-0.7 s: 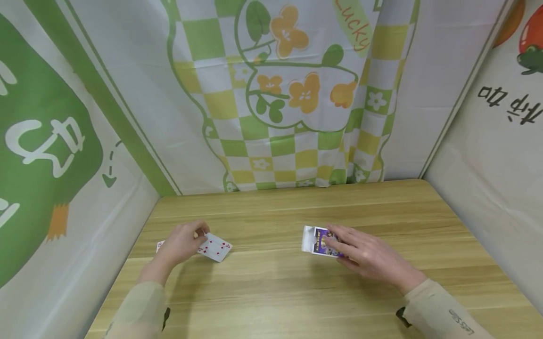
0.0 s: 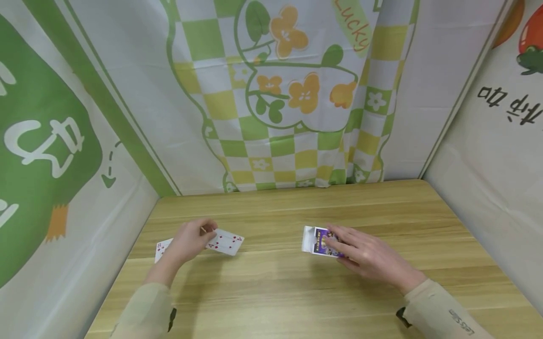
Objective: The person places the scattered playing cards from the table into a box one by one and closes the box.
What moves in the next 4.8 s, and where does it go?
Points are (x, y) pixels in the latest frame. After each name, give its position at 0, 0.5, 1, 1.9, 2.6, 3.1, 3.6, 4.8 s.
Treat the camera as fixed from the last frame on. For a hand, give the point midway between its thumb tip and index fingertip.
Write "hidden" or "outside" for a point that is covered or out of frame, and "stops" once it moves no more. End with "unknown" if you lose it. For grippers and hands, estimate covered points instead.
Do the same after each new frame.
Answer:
four of diamonds playing card: (225, 242) (239, 235) (257, 230) (283, 233) (291, 236) (293, 239) (298, 240) (307, 241)
left hand: (210, 231) (221, 227) (236, 223) (259, 227) (268, 230) (271, 233) (277, 233) (293, 242)

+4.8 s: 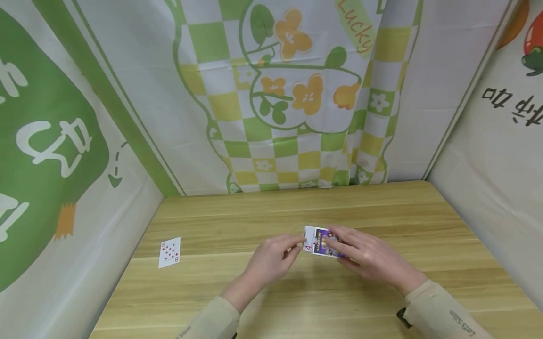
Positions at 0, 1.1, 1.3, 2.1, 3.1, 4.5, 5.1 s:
eight of diamonds playing card: (170, 252) (170, 252) (170, 252) (170, 252) (180, 249) (184, 259) (192, 245)
left hand: (296, 242) (296, 248) (284, 241) (206, 230) (185, 244) (182, 247) (180, 233)

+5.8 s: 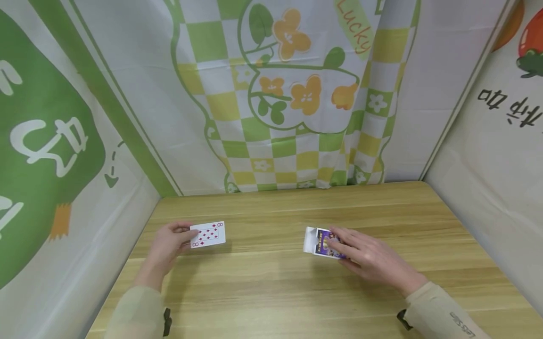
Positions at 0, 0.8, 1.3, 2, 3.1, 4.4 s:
eight of diamonds playing card: (207, 234) (250, 225) (269, 228) (289, 233) (295, 243) (308, 242)
left hand: (193, 227) (232, 219) (250, 221) (269, 226) (277, 233) (290, 235)

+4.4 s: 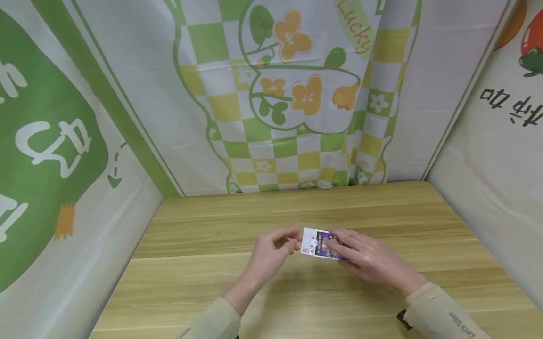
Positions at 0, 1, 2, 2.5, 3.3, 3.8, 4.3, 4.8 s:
purple playing card box: (329, 245) (330, 241) (317, 232) (310, 236) (316, 246) (316, 248) (318, 252) (318, 254)
right hand: (323, 250) (325, 245) (310, 237) (314, 233) (319, 229) (319, 231) (322, 228) (328, 221)

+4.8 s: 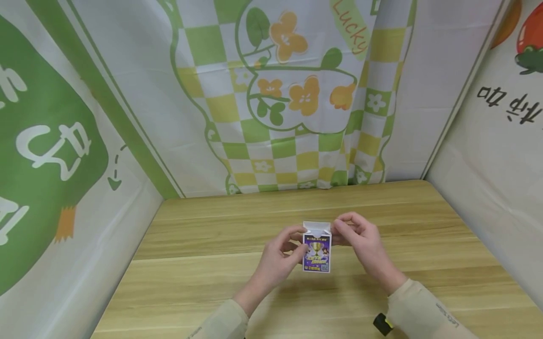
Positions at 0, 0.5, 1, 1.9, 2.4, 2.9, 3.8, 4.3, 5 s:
purple playing card box: (316, 253) (318, 255) (318, 255) (316, 255) (315, 255) (316, 256) (314, 255) (313, 254) (309, 267)
left hand: (299, 238) (301, 239) (298, 235) (301, 236) (300, 236) (301, 238) (299, 240) (297, 239) (292, 251)
right hand: (326, 221) (322, 223) (320, 227) (319, 229) (319, 230) (318, 234) (317, 237) (314, 234) (308, 247)

